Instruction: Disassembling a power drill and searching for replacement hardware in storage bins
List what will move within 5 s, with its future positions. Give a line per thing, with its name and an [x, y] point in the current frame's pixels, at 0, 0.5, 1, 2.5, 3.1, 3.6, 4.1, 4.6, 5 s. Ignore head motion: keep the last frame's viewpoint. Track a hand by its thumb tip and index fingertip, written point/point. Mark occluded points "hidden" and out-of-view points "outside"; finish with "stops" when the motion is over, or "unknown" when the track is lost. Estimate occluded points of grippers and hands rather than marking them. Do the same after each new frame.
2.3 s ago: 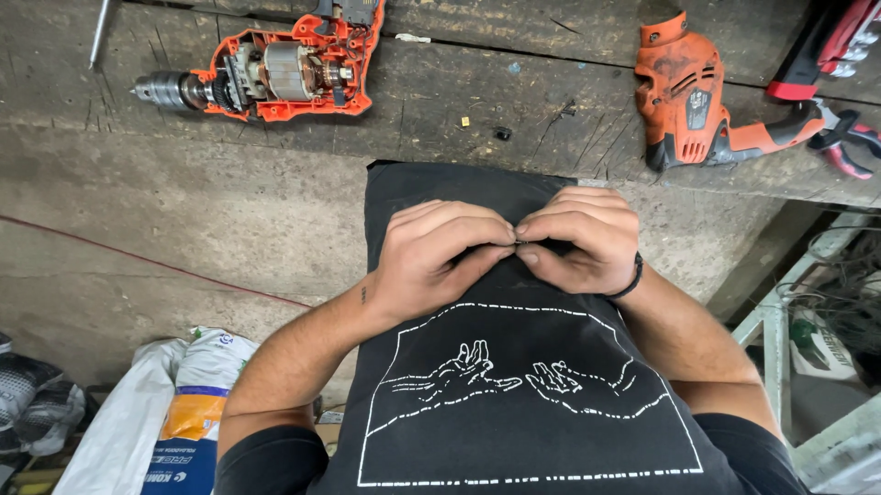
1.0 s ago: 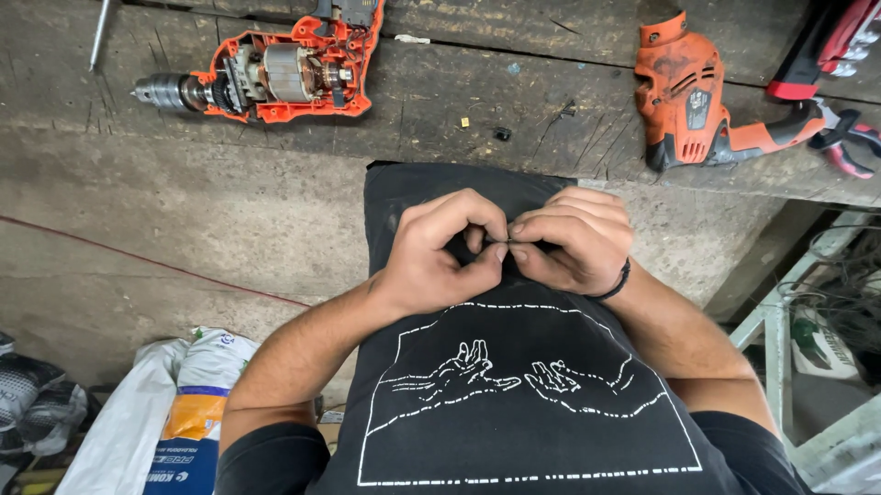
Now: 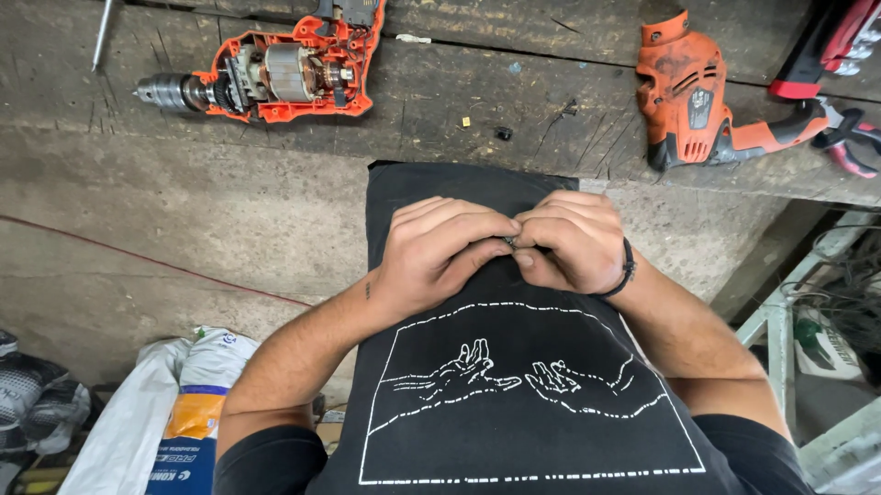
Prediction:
left hand: [511, 243]/[520, 226] [510, 244]/[512, 229] [508, 240]/[514, 223] [502, 254]/[508, 242] [507, 242]/[507, 239] [505, 236]/[503, 236] [502, 241]/[490, 244] stops
right hand: [518, 252]/[517, 242] [509, 244]/[520, 240] [509, 238]/[518, 240] [511, 251]/[515, 236] [516, 242]/[511, 235] [508, 239]/[508, 230] [506, 238]/[506, 229] stops

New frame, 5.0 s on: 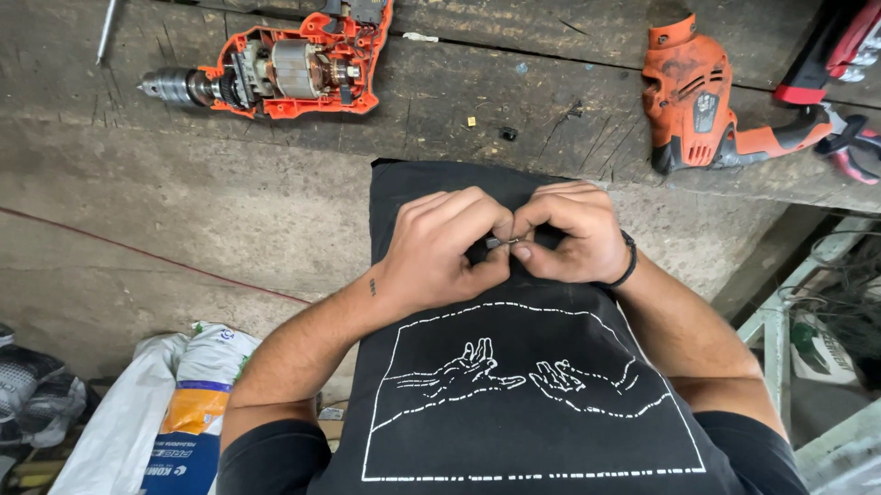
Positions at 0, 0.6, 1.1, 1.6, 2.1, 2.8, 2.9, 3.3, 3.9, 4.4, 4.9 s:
small carbon brush with spring: [502, 242] [501, 228] [506, 228] [505, 238] [511, 233] [518, 254] stops
left hand: [509, 240]/[498, 239] [505, 229]/[503, 225] [510, 231]/[507, 220] [512, 238]/[516, 231] [504, 235]/[510, 226] [513, 257]/[516, 247] [513, 257]/[517, 247] [513, 254]/[517, 247] [510, 251]/[514, 246] stops
right hand: [508, 242]/[510, 237] [511, 229]/[517, 224] [518, 231]/[521, 222] [509, 246]/[516, 224] [521, 245]/[523, 226] [529, 256]/[524, 247] [528, 257]/[524, 248] [522, 257]/[523, 248] stops

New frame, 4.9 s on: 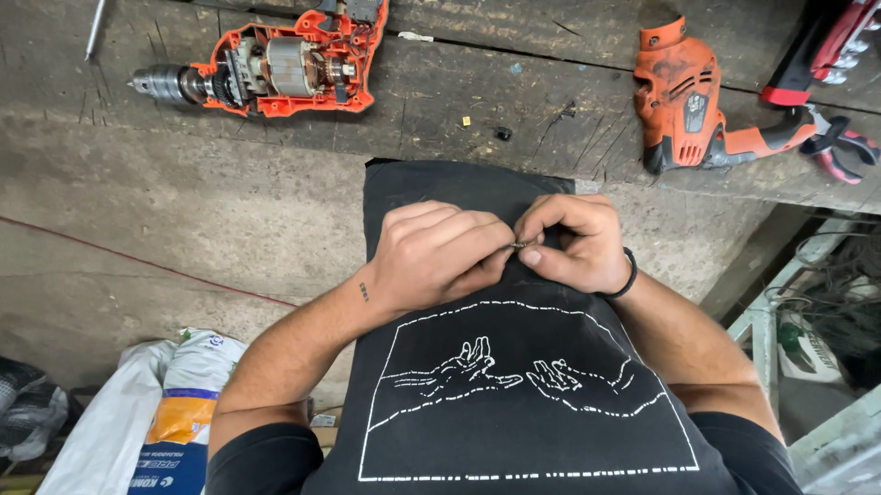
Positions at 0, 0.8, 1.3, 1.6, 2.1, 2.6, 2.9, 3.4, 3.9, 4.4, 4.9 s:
small carbon brush with spring: [518, 245] [521, 247] [541, 244] [559, 278] [347, 364] [107, 472] outside outside outside outside outside
left hand: [510, 249]/[508, 239] [510, 249]/[516, 244] [552, 257]/[558, 238] [560, 287]/[564, 275] [323, 405]/[316, 398] [107, 467]/[101, 461] outside outside outside outside outside
right hand: [515, 253]/[521, 240] [518, 254]/[520, 240] [551, 245]/[551, 228] [564, 269]/[561, 252] [368, 325]/[370, 310] [102, 426]/[111, 416] [0, 344]/[5, 339] outside outside outside outside

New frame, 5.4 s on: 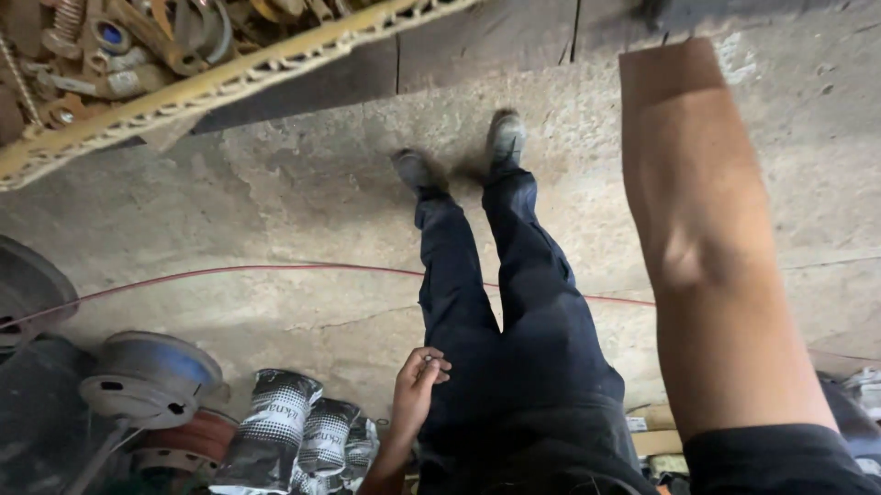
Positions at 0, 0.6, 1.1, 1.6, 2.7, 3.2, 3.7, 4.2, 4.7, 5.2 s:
small carbon brush with spring: [428, 359] [437, 357] [447, 356] [451, 353] [440, 342] [448, 347] [303, 488] outside outside outside
plastic tub of metal tools: hidden [568, 104] [686, 243] outside outside hidden hidden hidden hidden hidden
left hand: [436, 362]/[441, 356] [444, 361]/[451, 356] [455, 360]/[461, 357] [458, 358]/[464, 351] [451, 348]/[457, 341] [456, 346]/[459, 338] [370, 463]/[374, 449] outside outside outside
right hand: [548, 94]/[554, 78] [580, 157]/[597, 142] [731, 296]/[737, 298] outside outside [845, 158]/[811, 157] unknown

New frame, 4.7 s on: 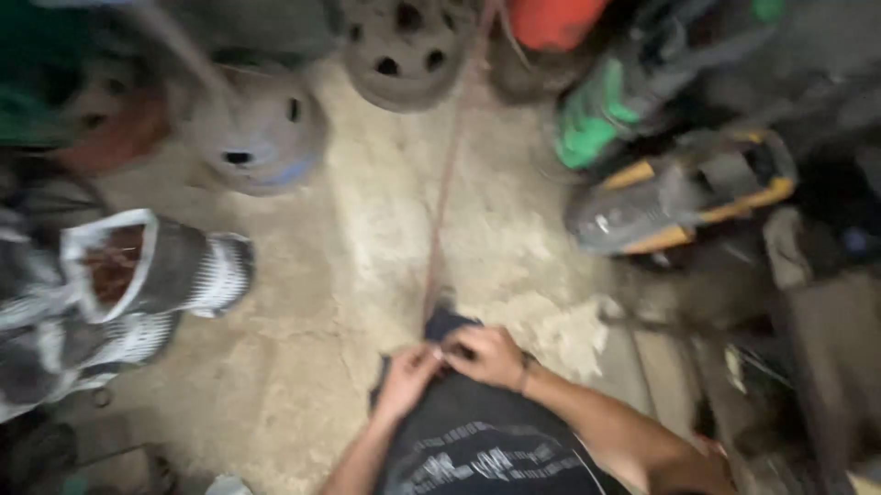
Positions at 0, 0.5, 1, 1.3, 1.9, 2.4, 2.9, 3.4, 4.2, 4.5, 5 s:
small carbon brush with spring: [442, 351] [615, 353] outside outside outside hidden hidden hidden hidden hidden hidden
left hand: [443, 354]/[448, 356] [617, 358]/[628, 345] outside outside outside outside outside outside [772, 448]/[758, 443] [843, 447]/[832, 448] [816, 404]/[831, 429]
right hand: [446, 357]/[447, 348] [621, 362]/[624, 354] outside outside outside outside outside outside outside outside outside

